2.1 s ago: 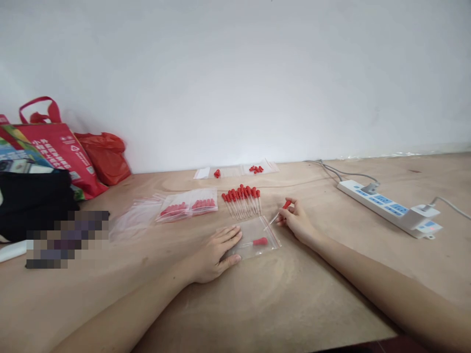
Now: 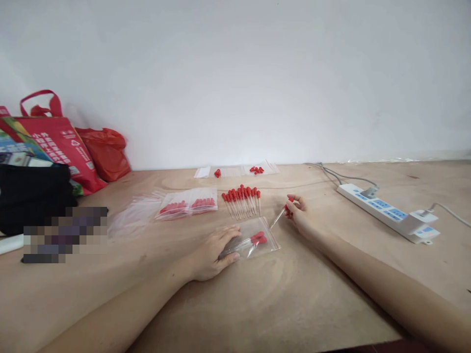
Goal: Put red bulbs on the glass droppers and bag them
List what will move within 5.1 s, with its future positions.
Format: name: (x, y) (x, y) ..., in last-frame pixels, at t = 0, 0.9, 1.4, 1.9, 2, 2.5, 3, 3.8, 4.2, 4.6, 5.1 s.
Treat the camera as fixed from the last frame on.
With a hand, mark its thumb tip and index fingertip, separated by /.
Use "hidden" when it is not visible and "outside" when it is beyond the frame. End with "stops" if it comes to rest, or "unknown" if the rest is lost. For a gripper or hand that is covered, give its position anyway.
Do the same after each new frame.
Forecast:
glass dropper with red bulb: (283, 212) (252, 232) (248, 237) (248, 237) (248, 237) (248, 237) hidden hidden hidden hidden hidden
glass dropper with red bulb: hidden (259, 202) (259, 202) (269, 200) (281, 204) (275, 214) (265, 223) (248, 232) (248, 232) (248, 232) hidden
glass dropper with red bulb: hidden hidden hidden hidden hidden (255, 200) (255, 200) (255, 200) (268, 203) (282, 207) (262, 219)
left hand: (237, 256)/(243, 238) (238, 255)/(245, 228) (237, 256)/(247, 237) unknown
right hand: (285, 201)/(288, 198) (263, 227)/(265, 225) (265, 202)/(267, 199) (268, 195)/(267, 188) (281, 201)/(284, 190) (277, 207)/(283, 205) (270, 214)/(278, 214) (262, 199)/(262, 197) unknown

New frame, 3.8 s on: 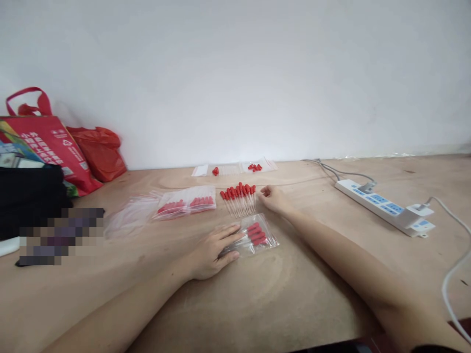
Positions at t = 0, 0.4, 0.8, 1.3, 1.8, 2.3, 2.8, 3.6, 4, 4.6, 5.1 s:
clear zip bag: (249, 236) (248, 236) (250, 235) (251, 235) (248, 235) (250, 236) (251, 240) (272, 199) stops
clear zip bag: hidden hidden hidden hidden hidden hidden hidden (135, 217) (166, 227) (227, 246) (239, 252)
glass dropper with red bulb: (254, 198) (267, 201) (281, 204) (261, 217) (250, 227) (247, 229) hidden hidden hidden hidden hidden
left hand: (237, 254)/(246, 236) (237, 255)/(245, 236) (237, 253)/(246, 235) (237, 253)/(246, 232) (237, 252)/(247, 231) (236, 253)/(247, 234) (237, 250)/(242, 240) (154, 210)/(154, 210) unknown

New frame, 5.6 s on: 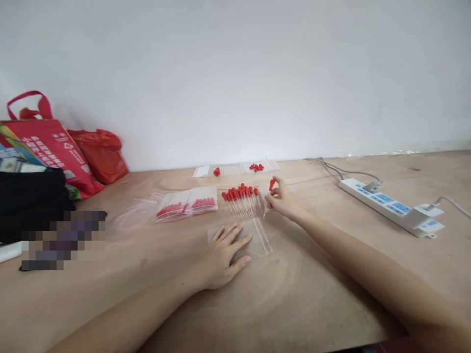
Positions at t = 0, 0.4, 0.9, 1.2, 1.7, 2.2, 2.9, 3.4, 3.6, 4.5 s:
clear zip bag: (241, 246) (240, 239) (240, 238) (240, 239) (240, 239) (250, 237) stops
glass dropper with red bulb: (269, 197) (275, 209) (261, 227) (255, 239) (251, 243) (250, 241) (251, 244) stops
glass dropper with red bulb: hidden hidden hidden hidden hidden (257, 199) (256, 200) (276, 199) (287, 206) (269, 219)
right hand: (265, 195)/(271, 179) (272, 206)/(280, 193) (269, 219)/(273, 218) (267, 239)/(271, 235) (263, 246)/(267, 238) (268, 237)/(263, 238) (257, 198)/(259, 195) (273, 197)/(279, 179) (285, 202)/(292, 190) (277, 210)/(281, 206)

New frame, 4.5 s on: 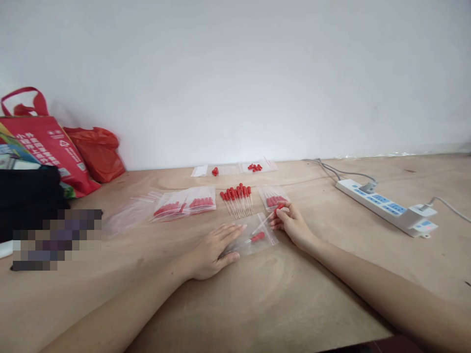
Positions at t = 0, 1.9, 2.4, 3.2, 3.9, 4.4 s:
glass dropper with red bulb: (267, 219) (249, 240) (249, 240) hidden hidden hidden
glass dropper with red bulb: (250, 199) (266, 189) (276, 206) (250, 235) stops
glass dropper with red bulb: hidden hidden hidden (249, 200) (245, 197) (283, 203)
left hand: (237, 255)/(245, 228) (238, 257)/(247, 239) (239, 256)/(246, 233) (237, 255)/(245, 228) (236, 257)/(249, 240) (237, 256)/(249, 240)
right hand: (275, 210)/(278, 206) (262, 188)/(262, 176) (274, 202)/(281, 195) (260, 224)/(268, 233) (241, 197)/(241, 190) (279, 202)/(289, 187)

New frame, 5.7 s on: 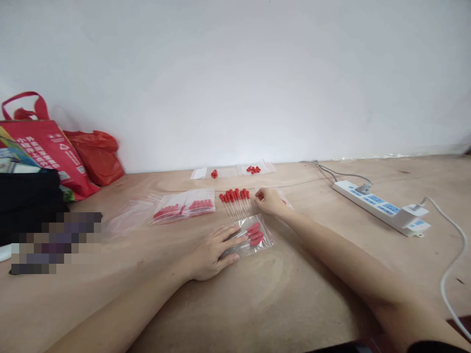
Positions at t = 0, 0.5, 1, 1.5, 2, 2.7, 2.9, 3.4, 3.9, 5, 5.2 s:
clear zip bag: (247, 235) (244, 235) (246, 234) (247, 234) (247, 234) (248, 232) (249, 232) (250, 235) (258, 240) (271, 199) (272, 197)
glass dropper with red bulb: (249, 202) (255, 196) (275, 204) (254, 221) (246, 228) hidden hidden hidden hidden hidden hidden
right hand: (258, 200)/(256, 199) (253, 193)/(253, 182) (275, 199)/(283, 190) (263, 211)/(265, 211) (255, 221)/(260, 218) (259, 222)/(258, 222) (258, 220)/(261, 226) (257, 223)/(264, 218) (256, 222)/(268, 226) (285, 197)/(288, 191) (283, 198)/(285, 191)

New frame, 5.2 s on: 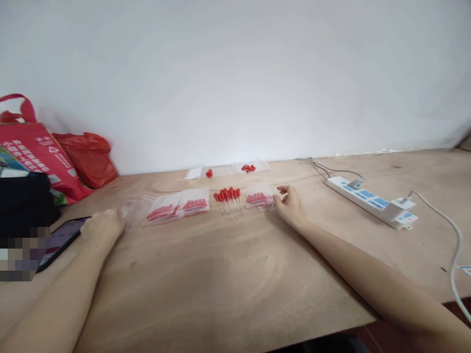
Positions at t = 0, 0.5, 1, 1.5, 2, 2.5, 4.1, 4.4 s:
clear zip bag: (130, 213) (222, 226) (226, 234) (234, 242) (236, 239) (234, 237) (244, 238) (244, 238)
glass dropper with red bulb: (239, 200) (240, 200) (241, 195) (269, 207) (258, 222) (247, 234) (244, 248) (244, 248)
left hand: (122, 211)/(117, 217) (215, 232)/(220, 227) (226, 252)/(234, 235) (229, 253)/(232, 233) (230, 253)/(237, 230) (231, 251)/(237, 230) (227, 260)/(238, 248) (227, 259)/(238, 247)
right hand: (276, 196)/(278, 189) (243, 200)/(244, 196) (241, 194)/(244, 185) (267, 205)/(274, 193) (261, 212)/(270, 212) (255, 233)/(261, 226) unknown

